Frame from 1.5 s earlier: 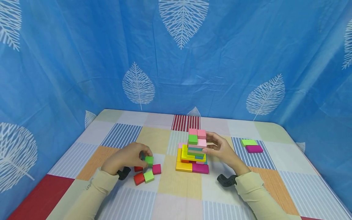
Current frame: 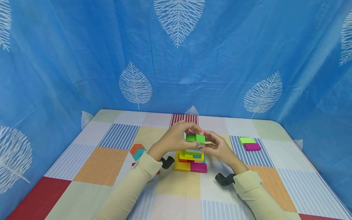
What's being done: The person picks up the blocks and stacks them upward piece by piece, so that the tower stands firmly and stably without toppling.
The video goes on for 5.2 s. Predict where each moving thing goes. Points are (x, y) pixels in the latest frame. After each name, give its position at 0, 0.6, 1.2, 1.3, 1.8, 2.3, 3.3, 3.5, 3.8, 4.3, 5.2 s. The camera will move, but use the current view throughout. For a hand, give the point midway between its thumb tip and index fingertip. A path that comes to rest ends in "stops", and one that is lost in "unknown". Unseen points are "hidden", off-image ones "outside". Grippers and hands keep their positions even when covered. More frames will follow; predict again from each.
small magenta block: (155, 170) (155, 170) (155, 170) (155, 170) (155, 170) (155, 170) (166, 139) (174, 130) (186, 127) (192, 129) (191, 129)
left hand: (201, 140) (199, 136) (189, 135) (189, 135) (188, 134) (168, 158) (169, 141) (176, 131) (188, 127) (193, 130) (155, 163)

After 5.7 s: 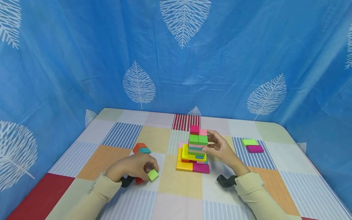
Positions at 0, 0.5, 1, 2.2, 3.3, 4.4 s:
small lime block: (153, 175) (163, 156) (192, 127) (204, 130) stops
small red block: (139, 167) (139, 167) hidden hidden (140, 169) (186, 138)
left hand: (153, 178) (163, 159) (192, 128) (202, 130) (140, 169) (186, 139)

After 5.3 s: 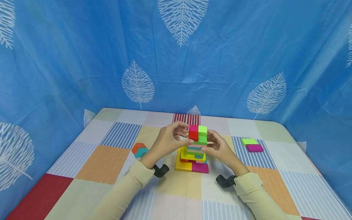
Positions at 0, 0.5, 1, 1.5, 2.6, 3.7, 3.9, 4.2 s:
small red block: (140, 179) (140, 179) (140, 179) (141, 177) (201, 135) (203, 137) stops
left hand: (191, 135) (173, 151) (145, 174) (141, 179) (202, 137) (190, 132) stops
right hand: (203, 139) (203, 140) (203, 139) (203, 139) (203, 139) (206, 134) stops

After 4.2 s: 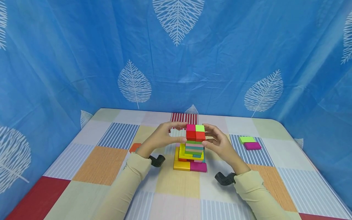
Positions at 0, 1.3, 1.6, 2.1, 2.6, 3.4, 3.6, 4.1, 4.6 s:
long purple block: (252, 145) (250, 146) (244, 141) (220, 125) (199, 124) (196, 127) stops
long lime block: (247, 139) (247, 139) (247, 139) (247, 139) (247, 139) (247, 139) (247, 139) (247, 139) (240, 140)
right hand: (205, 133) (259, 148) (250, 144) (228, 129) (208, 127) (215, 123) (238, 127) (254, 143) (245, 142)

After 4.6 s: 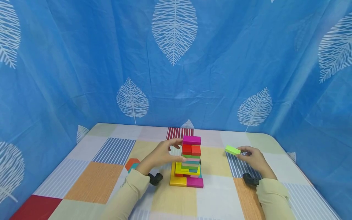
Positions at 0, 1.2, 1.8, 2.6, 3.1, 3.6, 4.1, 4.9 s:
long lime block: (233, 151) (200, 145) (193, 146) stops
orange triangular block: (131, 163) (131, 163) (131, 163) (131, 163) (131, 163) (133, 161) (136, 157) (160, 127)
left hand: (186, 150) (186, 149) (186, 147) (186, 143) (166, 142) (134, 159) (137, 160) (158, 130)
right hand: (239, 154) (207, 147) (203, 146) (200, 145) stops

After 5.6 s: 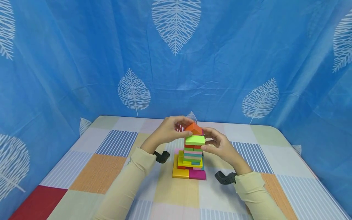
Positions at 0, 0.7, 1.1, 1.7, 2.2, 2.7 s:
teal triangular block: (136, 161) (136, 161) (140, 162) (169, 130) (189, 135) (193, 135)
left hand: (194, 129) (159, 147) (142, 166) (170, 132) (189, 137) (189, 136)

